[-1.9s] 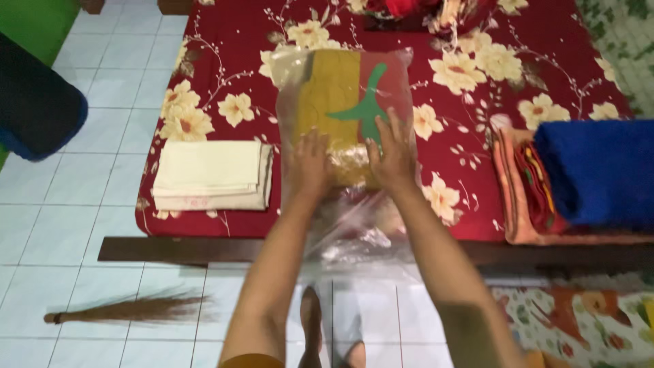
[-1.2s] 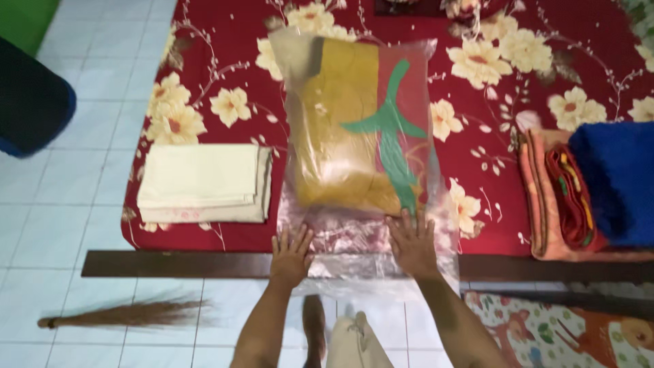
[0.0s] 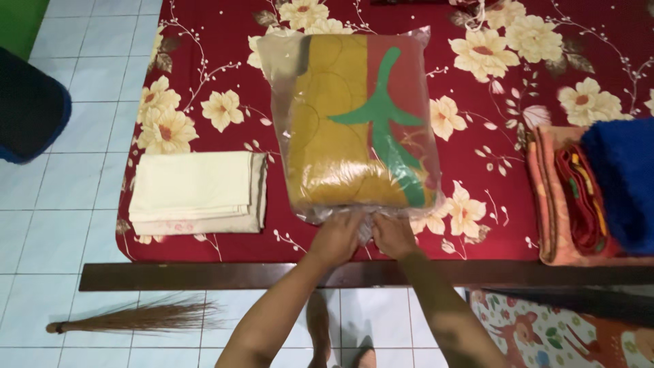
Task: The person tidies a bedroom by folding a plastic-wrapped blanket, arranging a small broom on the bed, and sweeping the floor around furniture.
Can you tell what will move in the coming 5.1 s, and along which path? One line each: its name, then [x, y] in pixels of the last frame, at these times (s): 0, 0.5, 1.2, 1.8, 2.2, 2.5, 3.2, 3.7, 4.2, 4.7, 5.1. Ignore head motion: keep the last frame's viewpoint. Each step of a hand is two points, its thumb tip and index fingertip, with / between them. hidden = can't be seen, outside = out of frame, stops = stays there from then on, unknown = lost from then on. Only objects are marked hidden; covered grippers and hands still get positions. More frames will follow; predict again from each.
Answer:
plastic-wrapped yellow and red blanket: [358, 125] [351, 97] [346, 68] [353, 69] [353, 64] [348, 69] [347, 63] [346, 69] [347, 83] [353, 136] [379, 230]
left hand: [357, 235]/[358, 212] [342, 189]/[344, 180] [345, 120]/[354, 96] [346, 129]/[359, 105] [355, 148]/[371, 109] [348, 148]/[369, 111] [356, 158]/[367, 130] [311, 98]/[284, 87] [297, 106]/[289, 112] [295, 145]/[287, 132] [331, 176]/[339, 172]
right hand: [374, 228]/[370, 217] [359, 207]/[360, 190] [346, 162]/[351, 156] [341, 167]/[344, 152] [326, 147]/[334, 131] [348, 150]/[348, 135] [366, 115]/[373, 91] [388, 99]/[418, 96] [395, 118]/[399, 131] [406, 162]/[412, 163] [462, 259]/[459, 262]

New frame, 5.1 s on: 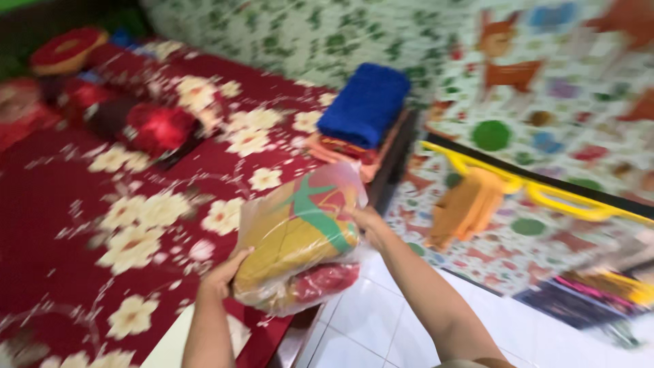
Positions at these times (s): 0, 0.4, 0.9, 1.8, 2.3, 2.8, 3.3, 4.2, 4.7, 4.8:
plastic-wrapped yellow and red blanket: [300, 237] [404, 285] outside outside outside outside outside hidden hidden hidden
left hand: [252, 246]/[253, 247] [352, 253]/[346, 256] outside/[585, 334] outside outside [633, 247]/[608, 231] [652, 228]/[624, 218] outside outside outside
right hand: [341, 208]/[344, 213] [466, 278]/[465, 252] outside outside outside outside outside outside outside outside

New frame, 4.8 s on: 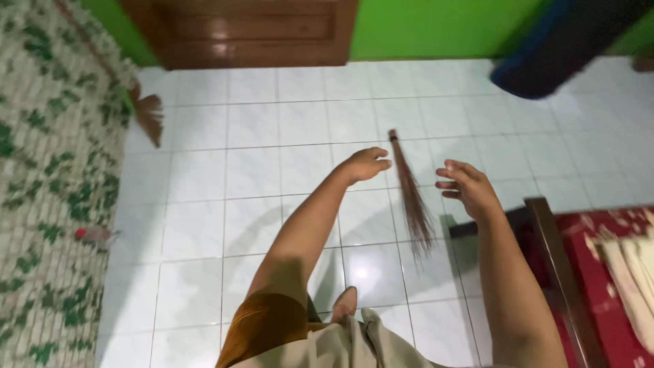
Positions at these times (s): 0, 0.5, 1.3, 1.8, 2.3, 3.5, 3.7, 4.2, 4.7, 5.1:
small brown stick broom: [411, 192] [411, 192] [411, 192] [411, 192] [409, 199] [579, 51] [606, 58] outside outside outside
left hand: [389, 164]/[385, 155] [341, 98]/[341, 90] [420, 91]/[418, 92] [410, 112]/[409, 113] [401, 125]/[402, 126] [546, 51]/[542, 61] [589, 77]/[572, 91] [649, 104]/[643, 109] outside outside
right hand: [446, 167]/[445, 162] [406, 116]/[416, 106] [438, 134]/[436, 141] [407, 154]/[411, 159] [400, 173]/[405, 170] [526, 75]/[544, 85] [555, 104]/[586, 113] [645, 213]/[649, 232] outside outside

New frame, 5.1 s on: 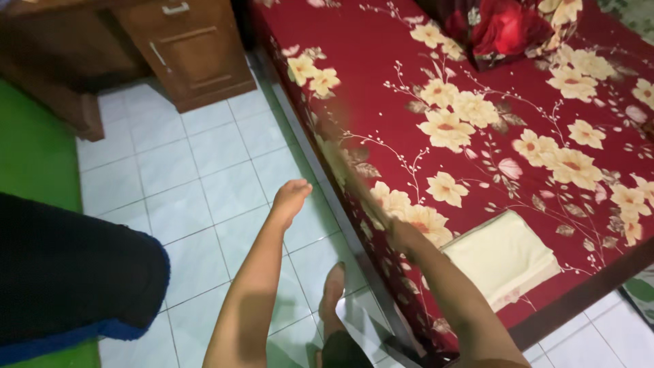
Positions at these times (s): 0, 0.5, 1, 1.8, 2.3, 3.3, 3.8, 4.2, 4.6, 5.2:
small brown stick broom: [353, 179] [359, 121] [330, 93] [301, 31] [391, 68] [586, 207] [579, 223] [489, 143] [480, 155] [480, 155]
left hand: [310, 190]/[306, 186] [320, 123]/[320, 130] [296, 97]/[296, 95] [304, 42]/[304, 44] [403, 92]/[406, 93] [482, 149]/[485, 148] [486, 166]/[493, 164] [478, 200]/[484, 202] [454, 248]/[452, 247] [485, 255]/[495, 253]
right hand: [395, 228]/[400, 217] [381, 178]/[384, 171] [363, 138]/[367, 134] [329, 77]/[338, 71] [395, 125]/[404, 138] [523, 236]/[533, 244] [515, 235]/[518, 248] [429, 200]/[434, 212] [439, 241]/[458, 244] [494, 250]/[518, 256]

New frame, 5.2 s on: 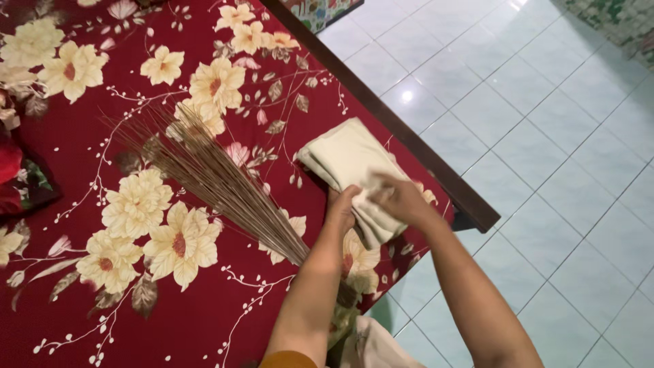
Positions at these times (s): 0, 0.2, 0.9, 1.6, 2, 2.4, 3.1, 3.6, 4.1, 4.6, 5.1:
folded cream floral cloth: [356, 174] [369, 172] [279, 223] outside outside outside outside outside outside outside outside
left hand: [359, 187]/[345, 171] [369, 177]/[363, 156] [207, 237]/[218, 200] outside outside outside outside outside outside outside outside/[40, 364]
right hand: [375, 192]/[374, 167] [389, 144]/[394, 117] [293, 168]/[299, 163] outside outside outside outside outside outside outside outside/[180, 348]

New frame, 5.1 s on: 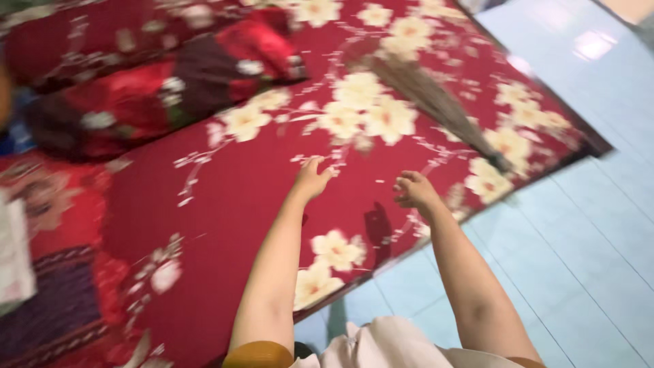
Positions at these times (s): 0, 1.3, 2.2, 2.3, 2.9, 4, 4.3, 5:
small brown stick broom: [434, 102] [437, 101] [420, 173] [528, 122] [399, 97] [409, 41] [576, 64] [599, 76]
left hand: [332, 171]/[322, 158] [443, 145]/[440, 140] [485, 144]/[476, 138] [471, 141]/[463, 136] [429, 93]/[416, 85] [412, 77]/[402, 74] [438, 79]/[432, 75] [540, 100]/[533, 102]
right hand: [399, 180]/[401, 174] [464, 177]/[471, 169] [506, 197]/[500, 190] [562, 171]/[564, 167] [465, 132]/[468, 131] [461, 84]/[457, 72] [556, 92]/[563, 80] [601, 155]/[606, 137]

